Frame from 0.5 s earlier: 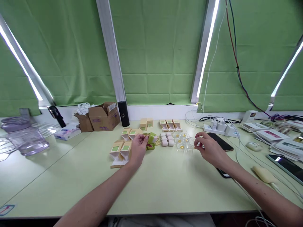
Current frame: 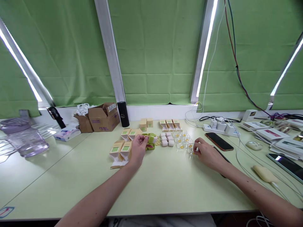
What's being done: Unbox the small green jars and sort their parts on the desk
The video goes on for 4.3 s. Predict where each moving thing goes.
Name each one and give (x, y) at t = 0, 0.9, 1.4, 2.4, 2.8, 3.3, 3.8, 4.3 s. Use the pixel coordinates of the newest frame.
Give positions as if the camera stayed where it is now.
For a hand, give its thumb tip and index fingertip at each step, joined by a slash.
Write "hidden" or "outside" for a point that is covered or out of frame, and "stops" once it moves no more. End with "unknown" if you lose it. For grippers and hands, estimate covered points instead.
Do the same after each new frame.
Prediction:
small green jar with white insert: (151, 140) (156, 143) (159, 142) (164, 141) (163, 142) (162, 143) stops
left hand: (151, 136)/(147, 139) (155, 142)/(153, 144) (153, 138)/(153, 145) (155, 139)/(153, 141) (157, 142)/(155, 141) (160, 146)/(161, 139) stops
right hand: (197, 151)/(196, 153) (164, 146)/(158, 141) (163, 145)/(161, 140) (166, 142)/(167, 139) (165, 143)/(166, 139) (161, 145)/(164, 139) (161, 148)/(163, 138) (162, 148)/(160, 139)

